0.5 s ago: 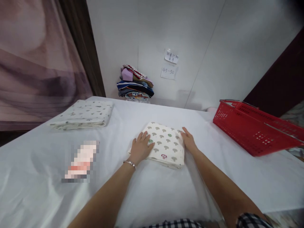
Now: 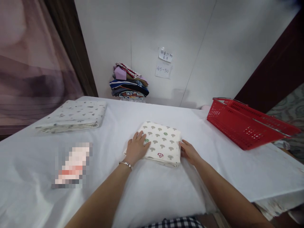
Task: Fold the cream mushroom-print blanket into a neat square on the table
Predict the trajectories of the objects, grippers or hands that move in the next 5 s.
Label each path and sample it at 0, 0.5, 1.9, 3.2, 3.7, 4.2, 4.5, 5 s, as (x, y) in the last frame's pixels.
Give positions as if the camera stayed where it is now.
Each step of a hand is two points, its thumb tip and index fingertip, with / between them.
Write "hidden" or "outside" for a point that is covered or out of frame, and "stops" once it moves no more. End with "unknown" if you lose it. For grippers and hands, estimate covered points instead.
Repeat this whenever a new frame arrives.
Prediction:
cream mushroom-print blanket: (158, 141) (158, 141) (162, 136) stops
left hand: (149, 142)/(146, 135) (149, 142)/(146, 135) (146, 140)/(142, 134) (157, 149)/(159, 147) (157, 151)/(159, 146) (157, 150)/(159, 147) (157, 152)/(159, 147) (154, 153)/(158, 147)
right hand: (179, 142)/(179, 139) (175, 138)/(173, 142) (181, 133)/(179, 133) (185, 146)/(188, 149) (185, 145)/(188, 149) (183, 147)/(187, 151) (186, 144)/(185, 143) (165, 155)/(164, 143)

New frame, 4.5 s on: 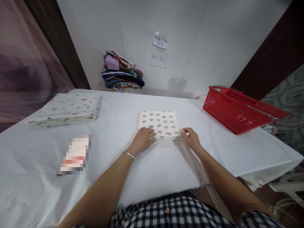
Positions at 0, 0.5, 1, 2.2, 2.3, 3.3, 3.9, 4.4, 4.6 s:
left hand: (155, 139)/(157, 135) (152, 140)/(156, 135) (138, 147)/(140, 138) (153, 132)/(151, 126) stops
right hand: (182, 131)/(181, 131) (163, 143)/(162, 131) (163, 142)/(161, 132) (165, 142)/(162, 133) (163, 139)/(161, 132) (148, 115)/(150, 110) (147, 117)/(148, 111) (158, 116)/(160, 112) (160, 117)/(162, 112)

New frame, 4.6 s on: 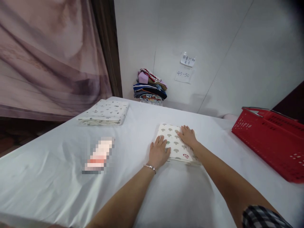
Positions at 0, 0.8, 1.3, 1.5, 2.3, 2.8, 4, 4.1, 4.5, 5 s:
cream mushroom-print blanket: (175, 142) (175, 142) (175, 142) (178, 142) (178, 142) (179, 142) (177, 143) (177, 143) (178, 143) (189, 112)
left hand: (169, 149)/(168, 141) (169, 148)/(168, 141) (169, 148)/(168, 141) (169, 148)/(168, 141) (169, 148)/(168, 141) (169, 148)/(168, 141) (165, 125)/(159, 125) (165, 124)/(159, 125) (168, 123)/(166, 126) (169, 106)/(168, 93)
right hand: (179, 132)/(182, 127) (193, 139)/(197, 134) (195, 140)/(199, 139) (193, 140)/(194, 143) (194, 139)/(191, 142) (194, 140)/(193, 141) (193, 136)/(191, 137) (192, 135)/(191, 135) (193, 132)/(189, 134) (209, 115)/(218, 100)

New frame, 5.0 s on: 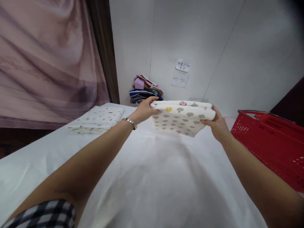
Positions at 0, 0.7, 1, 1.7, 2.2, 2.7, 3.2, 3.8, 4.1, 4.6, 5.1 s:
cream mushroom-print blanket: (181, 118) (170, 158) (170, 159) (171, 157) (168, 156) (169, 156) stops
left hand: (159, 112)/(159, 98) (143, 176)/(149, 166) (150, 173)/(154, 164) (162, 168)/(162, 162) (167, 166)/(167, 160) (161, 159)/(160, 151) (161, 163)/(161, 154) (162, 158)/(162, 148) stops
right hand: (202, 120)/(210, 104) (198, 180)/(192, 171) (198, 185)/(195, 169) (196, 159)/(195, 163) (188, 155)/(189, 158) (190, 153)/(191, 156) (191, 152)/(193, 156) (189, 147)/(190, 149) (188, 155)/(192, 147) (167, 145)/(170, 127) (176, 156)/(180, 148)

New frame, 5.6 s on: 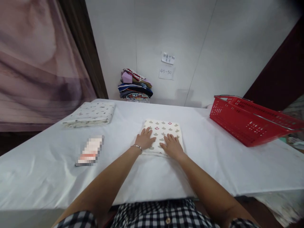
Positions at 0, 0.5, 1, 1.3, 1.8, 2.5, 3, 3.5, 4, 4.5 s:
cream mushroom-print blanket: (161, 137) (161, 137) (161, 137) (161, 137) (162, 138) (162, 139) (150, 133) (148, 130) stops
left hand: (155, 138)/(153, 131) (155, 138)/(153, 131) (156, 133)/(153, 127) (156, 133)/(152, 127) (155, 133)/(152, 127) (150, 129)/(145, 125) (150, 124)/(147, 119) (158, 137)/(158, 134) (154, 145)/(155, 145) (154, 146)/(154, 149)
right hand: (161, 144)/(164, 137) (170, 134)/(174, 128) (188, 130)/(186, 131) (180, 136)/(185, 142) (178, 141)/(183, 145) (177, 138)/(182, 133) (168, 142)/(168, 140) (176, 134)/(175, 135) (173, 130)/(167, 128) (173, 133)/(167, 131)

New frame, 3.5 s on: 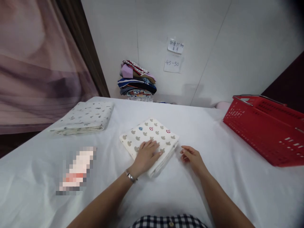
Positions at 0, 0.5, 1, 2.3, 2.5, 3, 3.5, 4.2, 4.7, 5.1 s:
cream mushroom-print blanket: (150, 142) (150, 141) (150, 142) (151, 147) (153, 144) (153, 145) (156, 143) (156, 143) (149, 137) (147, 134)
left hand: (161, 153)/(161, 147) (156, 165)/(157, 164) (156, 167)/(156, 170) (156, 145)/(153, 138) (143, 136)/(139, 129) (132, 139)/(122, 134) (134, 135)/(126, 128) (141, 137)/(135, 133) (136, 134)/(135, 129) (157, 154)/(160, 148)
right hand: (184, 149)/(182, 147) (179, 141)/(172, 138) (180, 144)/(173, 141) (160, 139)/(160, 131) (160, 139)/(161, 131) (161, 136)/(161, 130) (165, 139)/(168, 134) (165, 149)/(172, 138) (166, 147)/(167, 140) (165, 152)/(164, 152)

